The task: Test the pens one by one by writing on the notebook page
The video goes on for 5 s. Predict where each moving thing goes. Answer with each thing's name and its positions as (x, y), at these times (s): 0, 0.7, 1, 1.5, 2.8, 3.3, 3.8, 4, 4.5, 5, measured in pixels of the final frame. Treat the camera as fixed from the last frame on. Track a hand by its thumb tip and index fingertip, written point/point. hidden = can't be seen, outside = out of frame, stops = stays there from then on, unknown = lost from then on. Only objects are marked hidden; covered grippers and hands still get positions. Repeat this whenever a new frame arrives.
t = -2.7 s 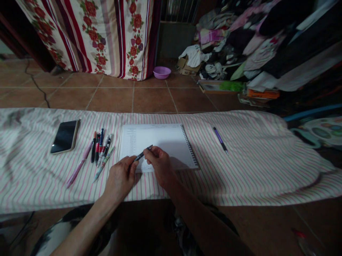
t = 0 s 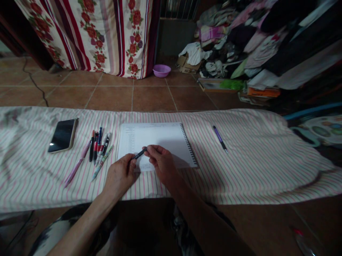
black pen barrel: (138, 155) (138, 155) (138, 155) (139, 156) (146, 157) (146, 156) (147, 155) (147, 153) (146, 150) (142, 150)
small silver pen tip cone: (145, 149) (147, 148) (147, 149) (149, 150) (155, 152) (156, 150) (157, 150) (158, 149) (158, 147) (161, 146)
left hand: (134, 160)/(136, 159) (134, 160)/(136, 159) (134, 159)/(136, 159) (135, 160)/(136, 160) (140, 161)/(140, 162) (140, 160)/(140, 161) (141, 159)/(141, 158) (142, 156)/(142, 156) (141, 153)/(142, 151) (137, 153)/(138, 150)
right hand: (147, 145)/(147, 147) (148, 146)/(146, 146) (148, 145)/(148, 147) (149, 146)/(149, 147) (155, 150)/(156, 154) (158, 147)/(156, 148) (158, 146)/(157, 146) (159, 145)/(158, 146) (159, 146)/(157, 145) (162, 145)/(159, 144)

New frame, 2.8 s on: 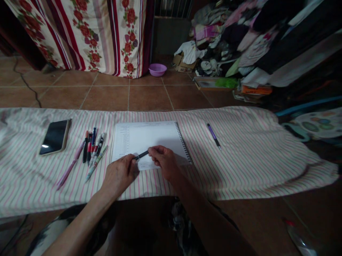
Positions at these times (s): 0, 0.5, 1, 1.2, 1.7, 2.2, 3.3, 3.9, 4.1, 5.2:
black pen barrel: (139, 156) (139, 155) (141, 154) (141, 152) (141, 149) (137, 149) stops
small silver pen tip cone: (150, 151) (151, 149) (151, 149) (152, 148) (153, 146) (156, 144) (159, 142) (157, 142) (157, 144) (157, 149)
left hand: (134, 161)/(135, 161) (135, 159)/(135, 160) (136, 158)/(136, 158) (137, 156)/(137, 156) (136, 153)/(137, 150) (131, 152)/(132, 149) (127, 152)/(129, 150) (129, 152)/(129, 148) (129, 151)/(130, 148) (146, 153)/(144, 147)
right hand: (149, 148)/(150, 152) (151, 146)/(151, 147) (153, 145)/(152, 145) (153, 144)/(152, 144) (154, 144)/(152, 144) (157, 143)/(154, 143) (161, 143)/(157, 142) (161, 143)/(155, 142) (161, 144)/(155, 143) (159, 148)/(158, 147)

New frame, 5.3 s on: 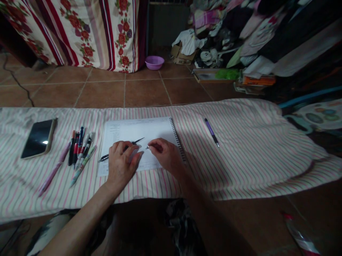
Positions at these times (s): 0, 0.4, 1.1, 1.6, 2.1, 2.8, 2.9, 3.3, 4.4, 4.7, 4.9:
black pen barrel: (117, 151) (117, 151) (117, 151) (117, 151) (117, 151) (117, 151) (117, 151) (117, 151) (118, 151) (121, 150) (124, 149)
small silver pen tip cone: (148, 147) (147, 148) (147, 148) (147, 148) (147, 148) (154, 145) (152, 145) (157, 143) (160, 141) (161, 140) (162, 140)
left hand: (139, 153)/(138, 147) (145, 151)/(145, 148) (144, 150)/(145, 149) (144, 150)/(145, 149) (144, 151)/(145, 151) (135, 148)/(138, 144) (133, 148)/(137, 143) (131, 149)/(136, 144) (129, 148)/(134, 144) (127, 148)/(131, 144) (126, 149)/(129, 144)
right hand: (151, 147)/(149, 147) (150, 148)/(148, 148) (150, 148)/(148, 147) (149, 149)/(146, 147) (149, 149)/(147, 150) (154, 145)/(152, 145) (155, 145)/(153, 145) (157, 143)/(160, 149) (161, 143)/(160, 141) (162, 144)/(160, 139) (163, 144)/(160, 138)

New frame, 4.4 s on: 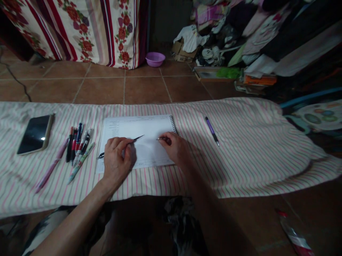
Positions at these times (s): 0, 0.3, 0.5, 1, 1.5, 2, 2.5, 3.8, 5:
black pen barrel: (118, 148) (121, 147) (123, 146) (123, 146) (124, 144) (127, 145) (125, 147) (111, 151) (114, 152)
thin black ink refill: (139, 137) (139, 137) (139, 137) (139, 137) (139, 138) (138, 143) (136, 143) (132, 143) (133, 140)
left hand: (129, 145)/(134, 141) (126, 145)/(131, 141) (125, 145)/(129, 141) (125, 147)/(126, 142) (122, 147)/(124, 142) (123, 150)/(125, 144) (120, 151)/(124, 146) (102, 157)/(108, 150) (105, 158)/(113, 151)
right hand: (161, 141)/(160, 139) (162, 141)/(160, 136) (163, 141)/(160, 135) (162, 139)/(159, 133) (154, 137)/(151, 134) (139, 145)/(134, 140) (138, 143)/(134, 143) (140, 139)/(136, 138) (122, 156)/(118, 149)

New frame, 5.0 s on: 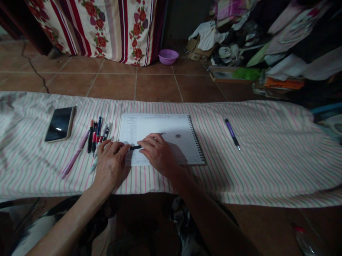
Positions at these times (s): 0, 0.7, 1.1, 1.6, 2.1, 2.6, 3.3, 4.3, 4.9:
black pen barrel: (133, 148) (134, 150) (136, 150) (138, 150) (140, 150) (140, 149) (141, 149) (140, 146) (140, 145)
thin black ink refill: (160, 134) (160, 134) (160, 134) (160, 134) (160, 134) (160, 134) (160, 134) (160, 134) (151, 137)
left hand: (125, 153)/(132, 147) (131, 153)/(135, 146) (131, 152)/(136, 148) (133, 153)/(138, 148) (138, 152)/(140, 148) (138, 151)/(140, 148) (137, 151)/(140, 148) (135, 147)/(139, 143) (135, 147)/(139, 142)
right hand: (140, 152)/(137, 145) (142, 152)/(139, 149) (142, 154)/(139, 147) (142, 153)/(140, 149) (143, 153)/(141, 148) (145, 152)/(143, 147) (147, 149)/(145, 148) (168, 136)/(164, 133) (156, 137)/(153, 136)

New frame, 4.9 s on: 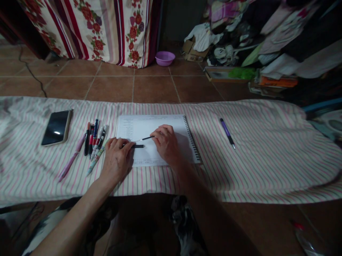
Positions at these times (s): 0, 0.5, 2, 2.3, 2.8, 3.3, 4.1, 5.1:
black pen barrel: (135, 146) (135, 146) (120, 147) stops
small silver pen tip cone: hidden hidden (173, 137) (169, 137) (155, 145) (151, 146) (153, 145) (164, 140)
left hand: (131, 148)/(136, 144) (132, 147)/(136, 143) (148, 152)/(152, 148) (149, 151)/(154, 147) (154, 151)/(154, 147) (149, 148)/(150, 147) (148, 149)/(149, 147) (146, 150)/(149, 147)
right hand: (152, 138)/(149, 137) (152, 135)/(148, 136) (175, 138)/(171, 138) (172, 139)/(167, 138) (158, 144)/(155, 142) (153, 146)/(151, 143) (153, 147)/(151, 143) (161, 143)/(161, 140)

